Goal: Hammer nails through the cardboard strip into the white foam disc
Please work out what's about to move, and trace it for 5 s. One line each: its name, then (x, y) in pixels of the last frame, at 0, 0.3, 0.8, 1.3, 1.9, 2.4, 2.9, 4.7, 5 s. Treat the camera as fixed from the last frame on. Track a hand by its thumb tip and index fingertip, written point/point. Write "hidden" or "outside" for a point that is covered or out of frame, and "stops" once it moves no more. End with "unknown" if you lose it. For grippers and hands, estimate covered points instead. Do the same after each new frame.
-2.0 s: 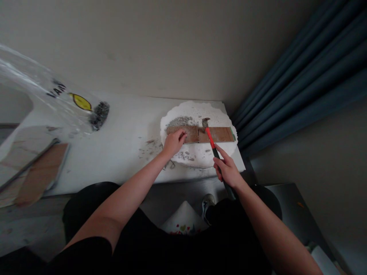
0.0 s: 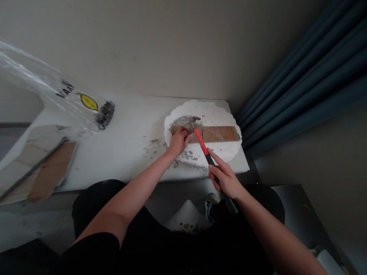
claw hammer with red and black handle: (207, 154) (207, 156) (212, 152) (210, 153) (209, 155) (205, 157) (213, 152) (223, 150) (223, 151)
left hand: (190, 136)/(190, 138) (190, 136)/(190, 137) (190, 137)/(190, 138) (190, 136)/(190, 139) (191, 138)/(191, 140) (184, 139)/(186, 129) (184, 138)/(188, 135) unknown
right hand: (209, 167)/(208, 149) (211, 166)/(209, 149) (212, 165)/(211, 147) (210, 165)/(210, 148) (209, 166)/(209, 149) (207, 168)/(207, 152) (213, 163)/(212, 147) (222, 156)/(221, 144) (222, 156)/(221, 144)

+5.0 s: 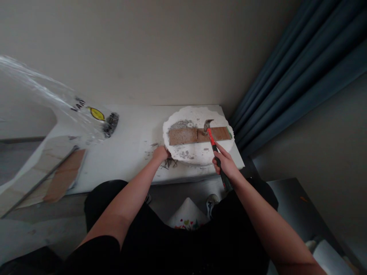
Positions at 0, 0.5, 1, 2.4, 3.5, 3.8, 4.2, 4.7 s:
claw hammer with red and black handle: (214, 147) (214, 148) (214, 148) (213, 149) (203, 147) (203, 147) (200, 150) (202, 147)
small metal nail: hidden (161, 141) (184, 133) (186, 134) stops
left hand: (170, 154)/(167, 154) (161, 141)/(160, 139) (186, 135)/(185, 133) (187, 135)/(185, 136) (187, 137)/(187, 138) stops
right hand: (213, 152)/(214, 142) (213, 152)/(214, 143) (212, 153)/(214, 143) (212, 154)/(213, 144) (203, 157)/(203, 142) stops

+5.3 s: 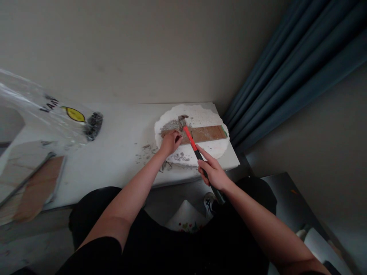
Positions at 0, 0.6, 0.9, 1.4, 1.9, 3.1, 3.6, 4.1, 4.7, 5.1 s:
claw hammer with red and black handle: (197, 151) (196, 153) (198, 152) (195, 155) (199, 151) (193, 157) (195, 153) (196, 156) (215, 159) (212, 158)
right hand: (198, 162)/(196, 145) (198, 162)/(196, 147) (199, 162)/(198, 146) (197, 165)/(195, 149) (199, 162)/(198, 145) (193, 165)/(191, 150) (195, 163)/(193, 148) (197, 163)/(197, 148) (215, 170)/(218, 153) (210, 166)/(213, 151)

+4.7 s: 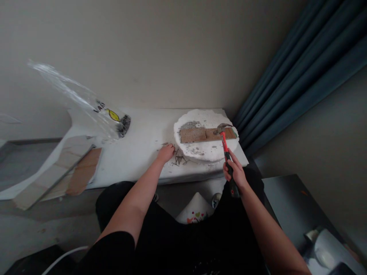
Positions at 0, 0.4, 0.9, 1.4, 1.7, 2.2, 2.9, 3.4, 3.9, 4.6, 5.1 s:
claw hammer with red and black handle: (227, 153) (223, 152) (220, 152) (221, 151) (220, 151) (220, 151) (215, 146) (213, 147) (211, 147) stops
small metal nail: hidden (180, 138) (198, 132) (198, 133) (198, 133) (199, 134) (200, 132) (200, 133) (199, 134) (199, 135) hidden
left hand: (173, 152)/(174, 152) (179, 139)/(180, 137) (197, 134)/(199, 132) (197, 134)/(199, 133) (197, 135)/(199, 133) (198, 135)/(200, 134) (199, 136)/(198, 129) (199, 137)/(198, 129) (198, 136)/(197, 128) (199, 138)/(198, 129) (193, 137)/(194, 127)
right hand: (227, 161)/(229, 148) (223, 158)/(224, 148) (220, 157)/(220, 147) (221, 157)/(221, 147) (221, 157)/(221, 147) (220, 157)/(220, 148) (215, 154)/(215, 142) (212, 155)/(213, 143) (210, 155)/(212, 143) stops

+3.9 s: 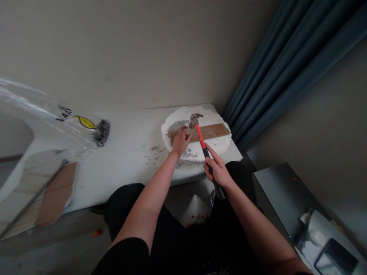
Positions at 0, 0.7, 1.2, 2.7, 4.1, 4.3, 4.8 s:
claw hammer with red and black handle: (205, 149) (204, 150) (206, 152) (217, 152) stops
left hand: (190, 137)/(187, 128) (190, 138)/(188, 129) (184, 138)/(184, 127) (173, 159)/(169, 158) (190, 134)/(193, 130) stops
right hand: (205, 158)/(205, 144) (205, 158)/(205, 144) (205, 159)/(205, 146) (215, 157)/(218, 146) stops

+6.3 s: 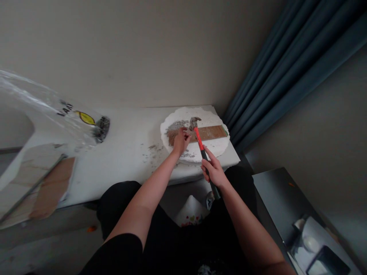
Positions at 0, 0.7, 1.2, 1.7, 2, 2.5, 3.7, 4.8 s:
claw hammer with red and black handle: (202, 150) (199, 154) (206, 153) (214, 153) (214, 153) (214, 153) stops
small metal nail: hidden hidden hidden hidden hidden hidden (176, 136) (188, 135)
left hand: (189, 138)/(187, 131) (178, 134)/(176, 128) (162, 131)/(159, 124) (165, 161)/(165, 159) (169, 162)/(170, 161) (168, 166)/(167, 164) (175, 138)/(176, 136) (188, 137)/(188, 135)
right hand: (201, 160)/(201, 146) (199, 163)/(200, 150) (205, 163)/(207, 149) (211, 160)/(215, 149) (211, 160)/(214, 149) (211, 160)/(215, 148) (212, 156)/(213, 146) (212, 156)/(213, 147)

